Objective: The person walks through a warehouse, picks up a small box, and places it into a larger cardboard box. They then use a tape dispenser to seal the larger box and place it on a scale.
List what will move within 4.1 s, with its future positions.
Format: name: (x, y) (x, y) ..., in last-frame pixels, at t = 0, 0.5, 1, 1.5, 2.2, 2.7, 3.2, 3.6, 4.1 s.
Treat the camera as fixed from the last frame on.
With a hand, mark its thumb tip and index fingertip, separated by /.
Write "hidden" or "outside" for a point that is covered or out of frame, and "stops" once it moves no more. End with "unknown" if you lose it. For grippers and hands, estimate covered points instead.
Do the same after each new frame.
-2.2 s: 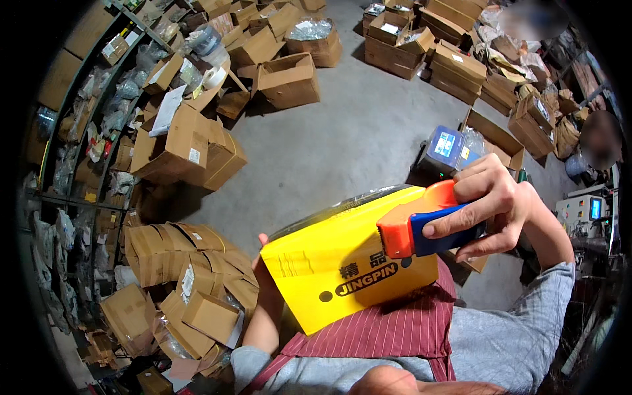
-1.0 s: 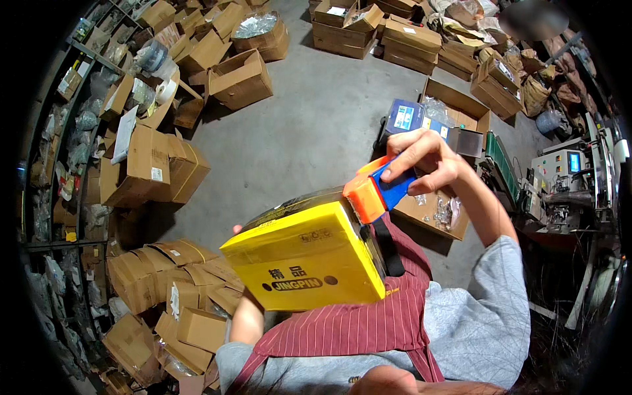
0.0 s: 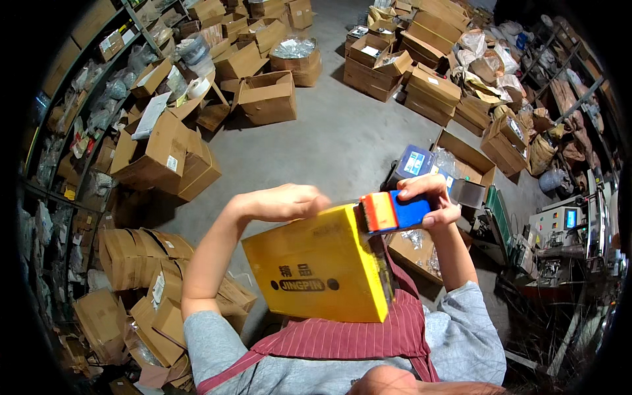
yellow and black cardboard box: (316, 263) (322, 257) (325, 258) (324, 258) (325, 259) (319, 258) (315, 260) (308, 260) (298, 245)
blue and orange tape dispenser: (395, 210) (380, 212) (409, 209) (406, 212) (398, 226) (440, 219) (423, 228) (389, 234) (348, 212)
left hand: (324, 210)/(329, 211) (349, 191)/(356, 203) (367, 212)/(354, 225) (361, 235)/(355, 225) (344, 218)/(348, 222) (326, 216)/(336, 224) (300, 211)/(324, 220) (293, 214)/(324, 218) (231, 189)/(295, 177)
right hand: (428, 226)/(397, 197) (391, 230)/(374, 190) (434, 227)/(407, 198) (431, 232)/(407, 207) (425, 247)/(402, 225) (460, 239)/(443, 212) (448, 250)/(428, 224) (412, 253)/(392, 231) (362, 232)/(349, 209)

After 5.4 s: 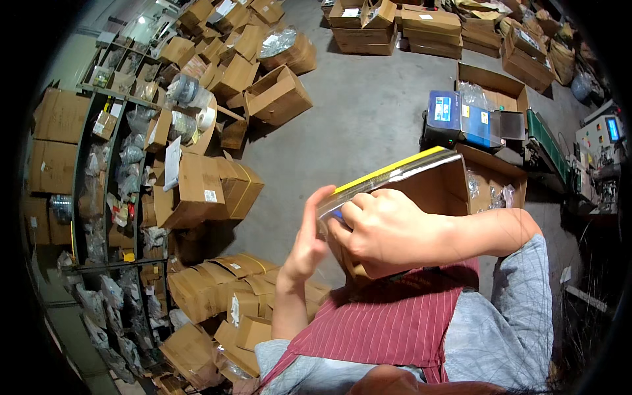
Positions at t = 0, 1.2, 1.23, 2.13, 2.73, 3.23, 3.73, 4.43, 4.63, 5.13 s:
yellow and black cardboard box: (410, 197) (372, 226) (369, 223) (345, 197) (334, 206) (376, 227) (376, 218) (386, 223) (380, 228) (361, 226)
blue and orange tape dispenser: (339, 213) hidden hidden hidden (366, 125) (373, 141) (408, 124) (425, 149) (422, 153) (418, 169)
left hand: (326, 223)/(327, 186) (305, 197)/(309, 181) (303, 193)/(307, 178) (301, 177)/(295, 179) (290, 202)/(290, 192) (325, 198)/(331, 192) (334, 217)/(324, 196) (321, 235)/(327, 213) (336, 222)/(324, 214) (318, 211)/(327, 196)
right hand: (363, 246)/(356, 227) (338, 211)/(332, 199) (336, 208)/(331, 196) (307, 190)/(306, 183) (370, 128)/(360, 109) (390, 152)/(381, 121) (419, 140)/(421, 109) (431, 160)/(434, 135) (425, 167)/(430, 139) (415, 195)/(427, 153)

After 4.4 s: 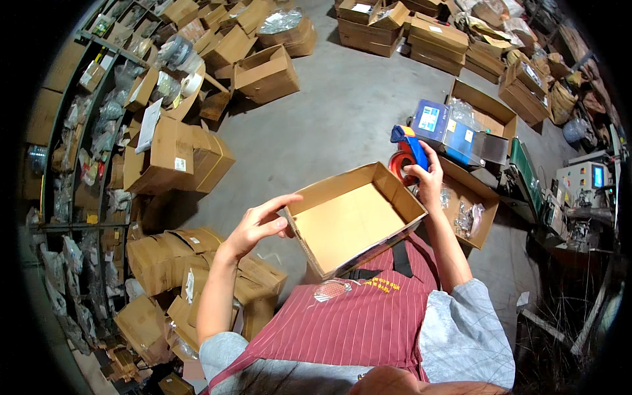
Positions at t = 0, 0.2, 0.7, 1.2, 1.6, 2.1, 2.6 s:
yellow and black cardboard box: (355, 219) (348, 224) (328, 218) (333, 226) (311, 218) (305, 210) (303, 190)
blue and orange tape dispenser: (407, 154) (403, 157) (397, 172) (398, 185) (394, 188) (379, 199) (368, 196)
left hand: (288, 222)/(298, 200) (305, 210)/(293, 200) (287, 196)/(298, 183) (335, 222)/(340, 226) (324, 226)/(337, 224) (345, 244)/(350, 221) (348, 240)/(347, 234)
right hand: (411, 166)/(419, 141) (404, 171)/(413, 145) (389, 196)/(410, 157) (407, 202)/(409, 165) (416, 196)/(397, 174) (404, 202)/(377, 177) (381, 202)/(367, 173)

